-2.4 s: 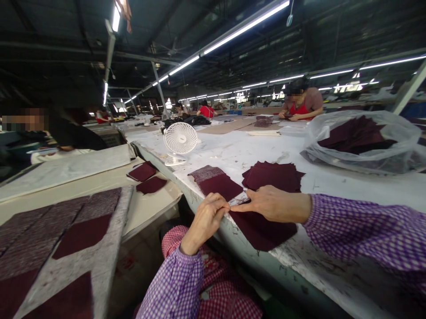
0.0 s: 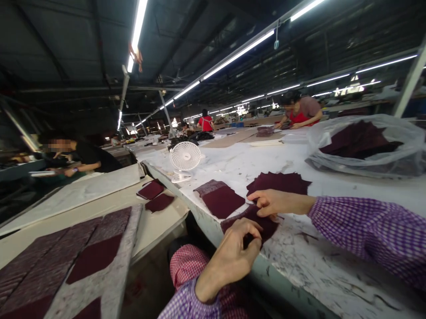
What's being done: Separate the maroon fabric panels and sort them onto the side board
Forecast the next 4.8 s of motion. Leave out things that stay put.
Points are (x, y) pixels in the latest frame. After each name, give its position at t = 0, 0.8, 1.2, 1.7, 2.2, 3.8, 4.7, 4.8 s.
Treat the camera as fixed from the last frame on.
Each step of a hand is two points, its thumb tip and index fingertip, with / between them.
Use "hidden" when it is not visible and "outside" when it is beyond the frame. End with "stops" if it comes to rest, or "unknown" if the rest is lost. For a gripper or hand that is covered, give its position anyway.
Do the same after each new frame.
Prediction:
maroon fabric panel: (252, 222) (268, 239) (268, 240) (269, 241) (267, 240) (263, 238) (282, 182) (282, 182)
maroon fabric panel: (220, 198) (220, 198) (220, 198) (220, 198) (220, 198) (220, 198) (221, 198) (208, 194)
left hand: (257, 238)/(261, 244) (253, 210)/(257, 215) (253, 211)/(257, 214) (251, 213)/(258, 217) (245, 216)/(251, 217) (232, 210)/(230, 205) (215, 195)/(217, 197) (201, 192)/(202, 193)
right hand: (257, 215)/(246, 200) (266, 204)/(263, 208) (266, 208)/(266, 211) (270, 213)/(265, 213) (268, 215)/(259, 217) (256, 213)/(255, 213) (226, 200)/(223, 199) (224, 202)/(221, 198)

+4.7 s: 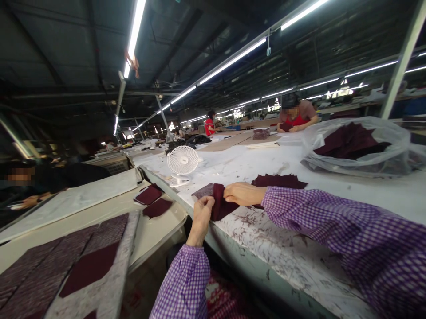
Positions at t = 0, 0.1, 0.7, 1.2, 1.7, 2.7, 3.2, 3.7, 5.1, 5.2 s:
maroon fabric panel: (219, 201) (207, 197) (214, 204) (262, 237) (262, 237) (262, 239) (262, 238) (255, 239) (254, 225) (258, 204)
left hand: (213, 198)/(215, 201) (200, 196)/(201, 197) (204, 206)/(203, 208) (245, 213)/(246, 213) (248, 215)/(252, 212) (246, 213)/(257, 214) (246, 215)/(256, 215) (233, 218)/(239, 220) (222, 213)/(222, 207) (223, 213)/(223, 208)
right hand: (225, 203)/(221, 202) (223, 205)/(219, 201) (226, 190)/(224, 198) (261, 218)/(243, 203) (263, 200)/(259, 203) (265, 213)/(265, 215) (264, 213)/(256, 217) (268, 217)/(249, 216) (254, 205)/(254, 204) (262, 190)/(259, 188)

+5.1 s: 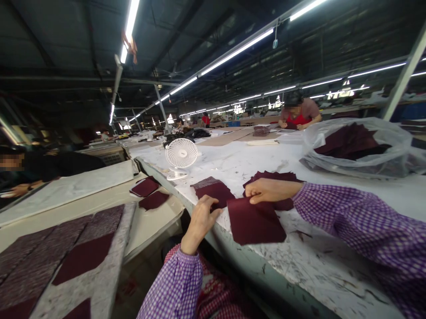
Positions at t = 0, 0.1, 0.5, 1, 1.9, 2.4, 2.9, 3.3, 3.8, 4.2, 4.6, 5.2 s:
maroon fabric panel: (255, 221) (258, 200) (276, 185) stops
maroon fabric panel: (214, 190) (214, 190) (213, 188) (211, 190) (205, 194) (241, 206) (261, 233) (266, 231) (268, 239) stops
left hand: (220, 208)/(220, 202) (221, 208)/(221, 203) (215, 200)/(219, 203) unknown
right hand: (253, 201)/(252, 200) (261, 186)/(258, 185) (273, 175)/(268, 171) (218, 195)/(217, 193) (229, 200)/(225, 242) (237, 203)/(233, 200) (260, 227)/(248, 220) (265, 230)/(258, 226) (266, 203)/(263, 207) (265, 206)/(266, 210) (268, 209)/(265, 211) (265, 213)/(259, 218)

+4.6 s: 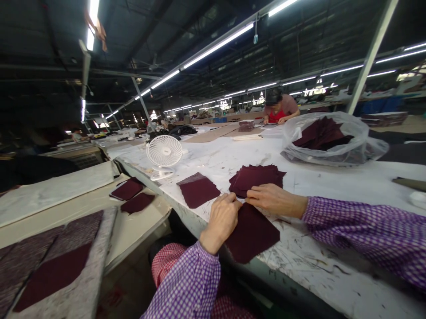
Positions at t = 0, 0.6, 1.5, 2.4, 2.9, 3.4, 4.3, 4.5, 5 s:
maroon fabric panel: (250, 232) (247, 233) (235, 236) (241, 195) (259, 175) stops
maroon fabric panel: (198, 190) (198, 190) (198, 190) (198, 190) (198, 188) (206, 195) (229, 218) (237, 227) (247, 228)
left hand: (239, 205)/(241, 211) (226, 211)/(230, 212) (216, 214)/(220, 218) (211, 198)/(211, 197) (199, 190)/(200, 192) unknown
right hand: (253, 201)/(250, 203) (250, 205)/(245, 211) (245, 207)/(227, 212) (246, 181)/(243, 181) (219, 181)/(217, 185) (203, 193)/(202, 189) (223, 208)/(223, 206) (237, 214)/(237, 209) (252, 194)/(249, 196)

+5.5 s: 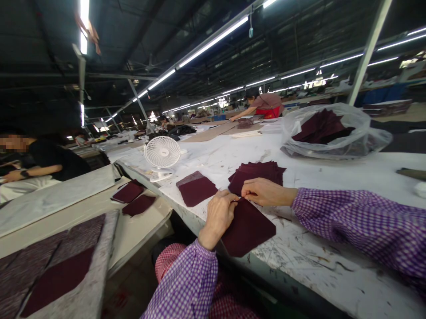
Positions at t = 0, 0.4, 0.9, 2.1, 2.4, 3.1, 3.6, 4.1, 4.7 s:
maroon fabric panel: (247, 227) (246, 228) (243, 229) (240, 228) (243, 187) (253, 173) stops
maroon fabric panel: (196, 189) (196, 189) (196, 189) (196, 189) (196, 189) (196, 187) (129, 197) (221, 209) (249, 227)
left hand: (235, 202)/(240, 201) (233, 202)/(242, 203) (223, 208)/(228, 209) (208, 202)/(206, 197) (208, 196)/(208, 196) (194, 187)/(194, 188) (129, 196)/(129, 192) (228, 219)/(230, 226) (235, 203)/(240, 203)
right hand: (248, 195)/(246, 199) (250, 200)/(247, 201) (246, 202)/(241, 208) (236, 209)/(233, 205) (249, 172)/(249, 175) unknown

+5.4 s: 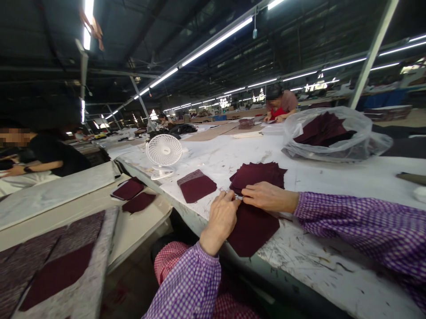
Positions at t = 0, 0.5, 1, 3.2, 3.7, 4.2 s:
maroon fabric panel: (252, 229) (250, 228) (249, 229) (259, 171) stops
maroon fabric panel: (196, 186) (196, 186) (196, 186) (148, 189) (212, 203) (245, 225)
left hand: (236, 203)/(242, 206) (232, 206)/(238, 207) (222, 213)/(224, 216) (144, 190)/(142, 190) (218, 214)/(218, 217) (232, 201)/(236, 197)
right hand: (248, 201)/(247, 202) (248, 202)/(241, 206) (250, 204)/(231, 209) (199, 190)/(197, 185) (217, 190)/(214, 189) (247, 201)/(236, 189)

